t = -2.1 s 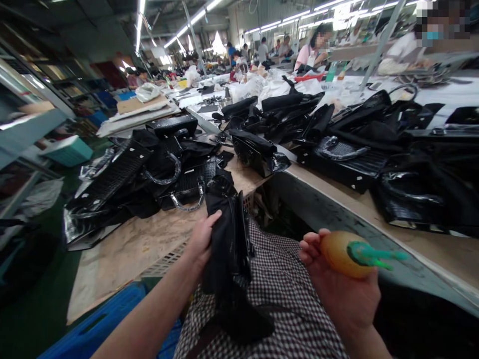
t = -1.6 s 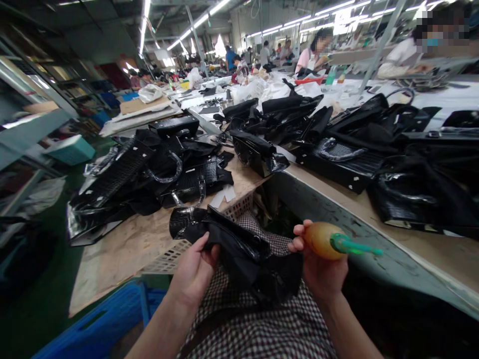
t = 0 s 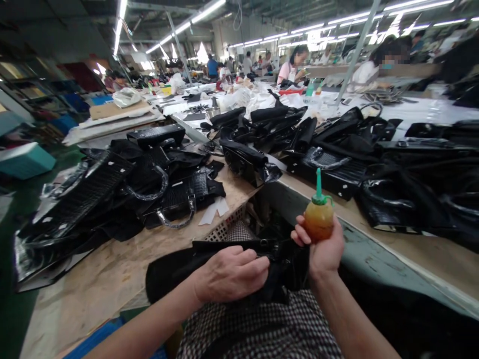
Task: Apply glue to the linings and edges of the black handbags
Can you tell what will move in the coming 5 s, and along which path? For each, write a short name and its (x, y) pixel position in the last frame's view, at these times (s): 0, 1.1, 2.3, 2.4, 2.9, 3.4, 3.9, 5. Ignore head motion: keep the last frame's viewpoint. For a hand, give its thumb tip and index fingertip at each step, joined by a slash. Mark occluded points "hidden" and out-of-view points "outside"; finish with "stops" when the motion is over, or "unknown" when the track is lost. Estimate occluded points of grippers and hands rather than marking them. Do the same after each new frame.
amber glue bottle with green nozzle: (319, 218) (353, 261) (325, 260) (326, 262) (329, 291) (331, 284) (334, 304) (361, 299)
black crocodile-pattern handbag: (232, 269) (240, 290) (247, 299) (247, 302) (247, 302) (247, 301) (246, 301) (233, 285)
left hand: (259, 278)/(270, 271) (260, 238)/(264, 239) (262, 248)/(269, 253) (263, 249)/(269, 254) (263, 250)/(270, 252) (263, 250)/(270, 252) (264, 247)/(270, 251) (236, 285)/(245, 289)
right hand: (335, 213)/(309, 216) (356, 262)/(349, 242) (322, 259)/(326, 245) (322, 261)/(326, 247) (324, 286)/(323, 268) (327, 283)/(328, 264) (329, 301)/(329, 278) (358, 293)/(355, 276)

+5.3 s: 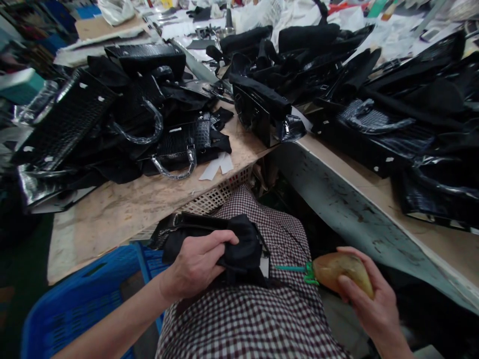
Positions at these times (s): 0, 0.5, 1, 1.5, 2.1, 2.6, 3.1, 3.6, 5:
amber glue bottle with green nozzle: (340, 273) (312, 259) (313, 268) (315, 270) (315, 263) (314, 264) (316, 269) (314, 267) (304, 261)
black crocodile-pattern handbag: (221, 249) (215, 251) (212, 252) (211, 251) (210, 250) (209, 251) (208, 252) (194, 276) (189, 282)
left hand: (226, 254)/(227, 259) (222, 256)/(225, 263) (217, 259)/(220, 266) (215, 254)/(220, 258) (211, 253)/(218, 253) (211, 253)/(218, 254) (206, 264)/(214, 262) (201, 302)/(210, 294) (208, 318)/(218, 307)
right hand: (338, 272)/(340, 253) (310, 262)/(316, 242) (309, 270)/(312, 248) (313, 274)/(317, 251) (313, 267)/(322, 247) (311, 267)/(318, 248) (311, 270)/(316, 250) (311, 268)/(316, 248) (301, 255)/(303, 248)

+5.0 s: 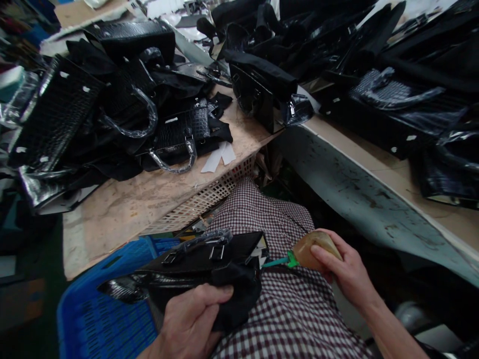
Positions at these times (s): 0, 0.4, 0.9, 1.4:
left hand: (220, 312)/(229, 300) (222, 307)/(229, 297) (226, 303)/(232, 293) (222, 300)/(232, 292)

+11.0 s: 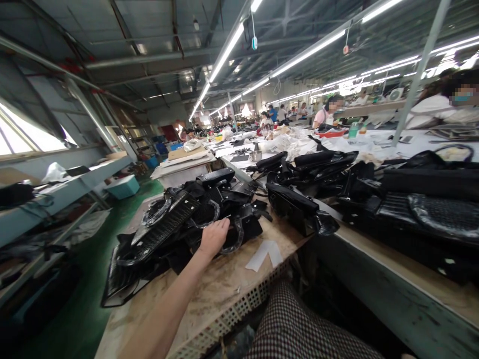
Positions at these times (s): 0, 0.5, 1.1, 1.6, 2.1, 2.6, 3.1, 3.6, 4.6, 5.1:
amber glue bottle with green nozzle: hidden (442, 348) (369, 297) (364, 284) (361, 281) outside outside outside outside outside
black crocodile-pattern handbag: (228, 230) outside outside outside outside outside outside outside outside outside
left hand: (230, 228)/(232, 225) (273, 303)/(272, 311) (286, 294)/(292, 283) (315, 352)/outside (315, 337)/(336, 344) (312, 323)/(319, 327) (321, 337)/(328, 343) (321, 338)/(328, 344) (320, 336)/(327, 339) (320, 336)/(328, 343)

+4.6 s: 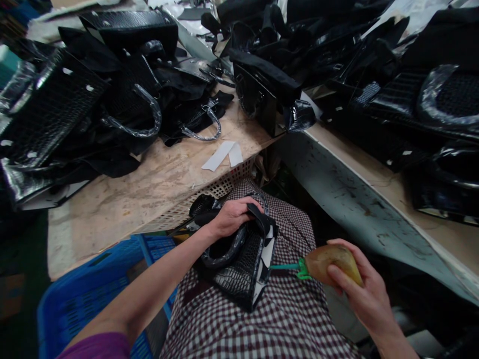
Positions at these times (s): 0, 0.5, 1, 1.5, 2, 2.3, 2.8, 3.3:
amber glue bottle with green nozzle: (331, 265) (330, 260) (329, 256) (327, 254) (348, 260) (376, 263) (379, 275) (336, 261)
black crocodile-pattern handbag: (236, 254) (235, 255) (235, 255) (235, 256) (237, 239) (247, 226) (221, 269) (227, 244)
left hand: (258, 215)/(263, 216) (258, 216)/(264, 218) (258, 216)/(264, 219) (258, 216)/(264, 219) (248, 202)/(254, 200) (238, 205)/(253, 199) (220, 311)/(250, 289) (237, 249)/(239, 253)

